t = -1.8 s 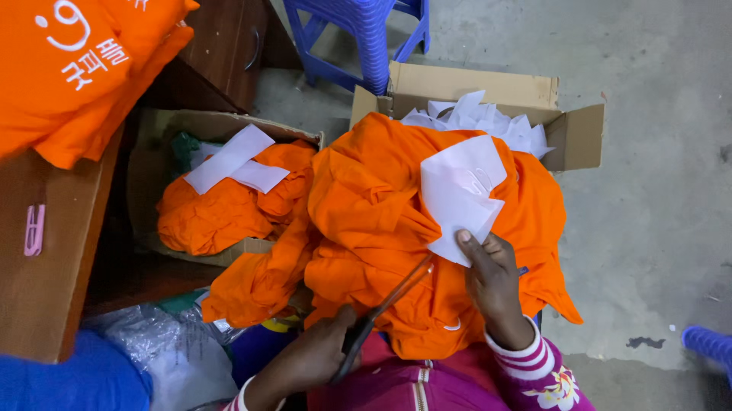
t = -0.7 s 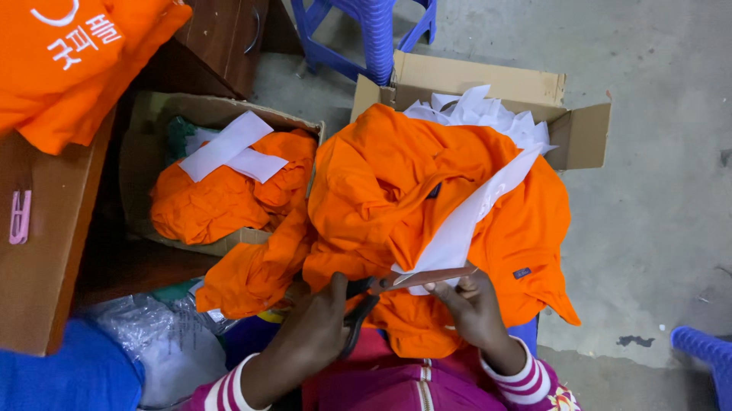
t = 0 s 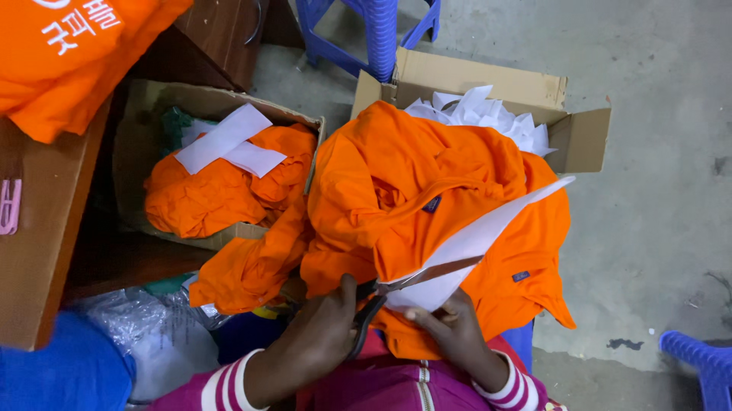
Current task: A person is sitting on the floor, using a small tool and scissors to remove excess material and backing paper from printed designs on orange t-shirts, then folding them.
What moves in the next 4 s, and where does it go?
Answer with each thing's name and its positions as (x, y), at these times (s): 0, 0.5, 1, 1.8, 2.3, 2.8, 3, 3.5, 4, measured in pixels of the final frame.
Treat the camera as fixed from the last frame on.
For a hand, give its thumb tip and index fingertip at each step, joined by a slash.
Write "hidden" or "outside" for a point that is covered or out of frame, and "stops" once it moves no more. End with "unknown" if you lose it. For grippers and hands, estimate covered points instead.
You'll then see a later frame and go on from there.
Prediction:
black-handled scissors: (384, 289) (397, 295) (410, 284) (420, 286) (415, 280) (399, 291) (399, 272) (437, 204) (110, 295)
orange t-shirt: (375, 211) (376, 215) (373, 216) (377, 220) (377, 223) (369, 222) (370, 222) (343, 204) (215, 246)
white backing paper piece: (469, 245) (483, 263) (479, 259) (459, 289) (449, 284) (412, 294) (401, 305) (439, 285) (445, 223)
left hand: (362, 334)/(356, 302) (375, 335)/(366, 318) (386, 321)/(386, 300) (385, 329)/(383, 294) (366, 322)/(370, 291) (358, 336)/(353, 318) (377, 320)/(365, 299) (429, 224)/(406, 208) (108, 348)/(72, 354)
right hand: (407, 316)/(402, 302) (429, 305)/(440, 323) (416, 320)/(411, 311) (430, 305)/(426, 302) (471, 305)/(461, 292) (422, 317)/(415, 307) (414, 316)/(407, 292) (490, 287)/(495, 278) (509, 226)/(507, 228)

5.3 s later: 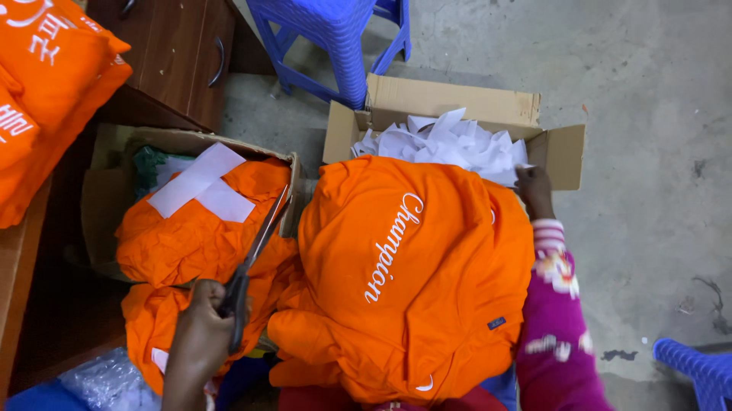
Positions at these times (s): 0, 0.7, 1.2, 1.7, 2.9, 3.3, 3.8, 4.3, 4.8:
black-handled scissors: (245, 267) (445, 299) (420, 332) (385, 317) (395, 291) (278, 197) (255, 212) (295, 185) (289, 180)
orange t-shirt: (395, 257) (395, 257) (373, 269) (375, 276) (342, 292) (328, 271) (340, 285) (345, 277) (349, 274)
white backing paper strip: hidden hidden hidden hidden (404, 236) (434, 258) (405, 262) (389, 258) (389, 253)
white backing paper piece: hidden hidden hidden hidden (455, 222) (482, 305) (441, 311) (434, 217) (437, 217)
left hand: (252, 307)/(228, 312) (432, 344)/(397, 315) (429, 410)/(411, 380) (391, 384)/(384, 341) (386, 324)/(362, 294) (311, 234)/(277, 225) (319, 258)/(299, 237) (321, 226)/(294, 219) (314, 224)/(292, 211)
right hand: (514, 164)/(511, 183) (426, 335)/(414, 325) (442, 254)/(453, 236) (428, 207)/(403, 197) (474, 261)/(465, 248) (511, 284)/(504, 292) (484, 299)/(493, 287) (489, 268)/(493, 264) (456, 319)/(429, 292)

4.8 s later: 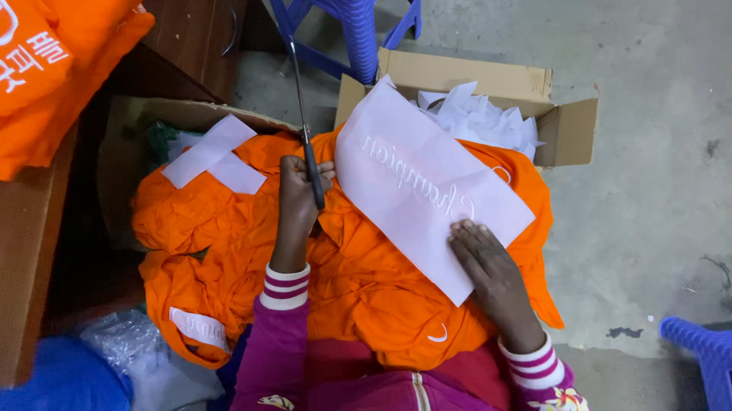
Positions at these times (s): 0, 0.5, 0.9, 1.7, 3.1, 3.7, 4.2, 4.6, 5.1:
black-handled scissors: (307, 137) (330, 115) (336, 60) (343, 374) (354, 214) (315, 128) (333, 163) (199, 153) (317, 97)
orange t-shirt: (366, 228) (379, 218) (366, 219) (348, 229) (336, 222) (333, 246) (327, 240) (335, 229) (335, 227)
white backing paper strip: (406, 208) (436, 188) (425, 186) (411, 183) (382, 198) (376, 200) (369, 194) (256, 164) (237, 145)
white backing paper piece: (454, 171) hidden hidden hidden (407, 149) (399, 147) (398, 155) (396, 203) (400, 208)
left hand: (331, 183)/(309, 169) (364, 157)/(331, 134) (370, 104)/(334, 88) outside (362, 266)/(369, 276) (339, 164)/(340, 167) (352, 213)/(335, 198) (231, 165)/(219, 172) (337, 141)/(316, 132)
right hand: (472, 271)/(446, 244) (509, 231)/(493, 235) (457, 285)/(456, 258) (424, 261)/(413, 256) (390, 291)/(378, 303) (398, 299)/(391, 300) (386, 287)/(411, 305) (391, 283)/(410, 262) (393, 288)/(389, 281)

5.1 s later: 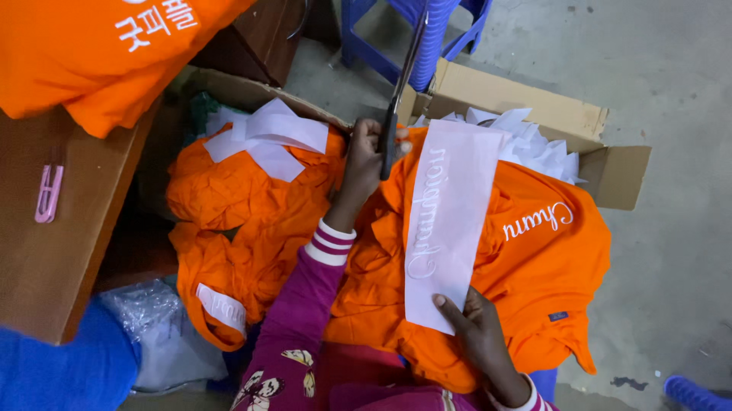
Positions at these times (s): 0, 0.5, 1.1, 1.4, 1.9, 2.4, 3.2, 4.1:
black-handled scissors: (396, 100) (441, 92) (396, 206) (356, 219) (433, 235) (388, 263) (411, 282) (404, 275)
orange t-shirt: (389, 234) (402, 239) (432, 226) (414, 228) (410, 218) (407, 231) (396, 236) (399, 233)
white backing paper piece: (460, 226) (464, 229) (518, 234) (441, 205) (499, 184) (506, 185) (496, 187) (497, 186)
left hand: (407, 149)/(385, 135) (449, 140)/(428, 128) (434, 278)/(415, 232) (395, 270)/(371, 249) (423, 276)/(401, 257) (384, 315)/(358, 312) (400, 336)/(391, 331) (391, 328)/(389, 316)
right hand: (439, 305)/(433, 297) (443, 312)/(438, 313) (621, 211)/(623, 220) (513, 166)/(521, 147) (407, 281)/(414, 271) (456, 250)/(445, 256) (444, 258)/(446, 273) (454, 242)/(451, 256)

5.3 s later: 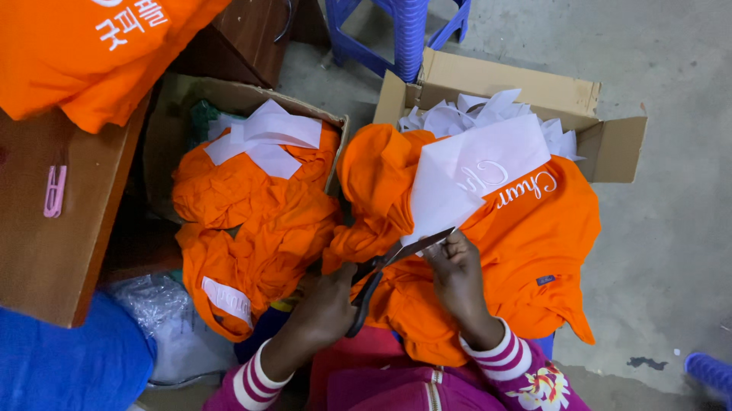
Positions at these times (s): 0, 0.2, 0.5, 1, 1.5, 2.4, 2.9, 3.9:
black-handled scissors: (383, 260) (383, 261) (371, 267) (392, 271) (403, 271) (400, 268) (416, 273) (418, 281)
orange t-shirt: (383, 205) (383, 204) (386, 203) (397, 203) (398, 203) (403, 204) (411, 206) (411, 212)
white backing paper piece: (471, 171) (471, 178) (459, 190) (475, 219) (484, 233) (479, 251) (486, 261) (484, 271)
left hand: (360, 304)/(359, 294) (355, 303)/(349, 290) (341, 300)/(334, 291) (358, 315)/(351, 307) (377, 314)/(366, 302) (370, 303)/(362, 290) (384, 308)/(372, 300) (387, 309)/(374, 302)
right hand: (427, 248)/(424, 246) (421, 254)/(423, 258) (436, 260)/(430, 260) (424, 285)/(418, 279) (424, 301)/(418, 283) (470, 283)/(479, 272) (467, 290)/(495, 314) (454, 313)/(479, 330)

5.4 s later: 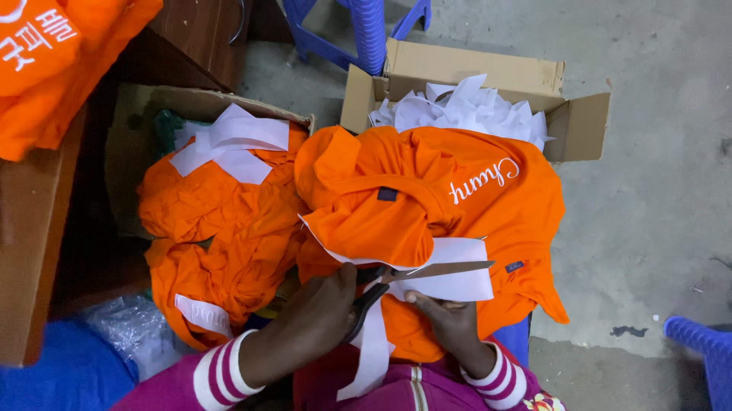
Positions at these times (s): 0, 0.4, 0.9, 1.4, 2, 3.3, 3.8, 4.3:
black-handled scissors: (390, 274) (383, 266) (371, 277) (416, 185) (136, 306) (481, 227) (484, 193) (533, 219)
orange t-shirt: (366, 208) (366, 203) (362, 200) (352, 198) (236, 271) (250, 266) stops
white backing paper piece: (412, 285) (393, 280) (375, 289) (381, 282) (371, 280) hidden hidden hidden
left hand: (354, 312)/(349, 299) (339, 305)/(338, 285) (332, 320)/(325, 307) (398, 204)/(376, 188) (135, 359)/(120, 349) (456, 264)/(439, 252) (476, 245)/(465, 229) (505, 262)/(494, 236)
right hand: (409, 303)/(413, 282) (438, 287)/(427, 268) (400, 303)/(403, 307) (427, 284)/(424, 287) (425, 266)/(420, 282) (507, 259)/(499, 268) (529, 241)/(516, 229) (515, 244)/(512, 249)

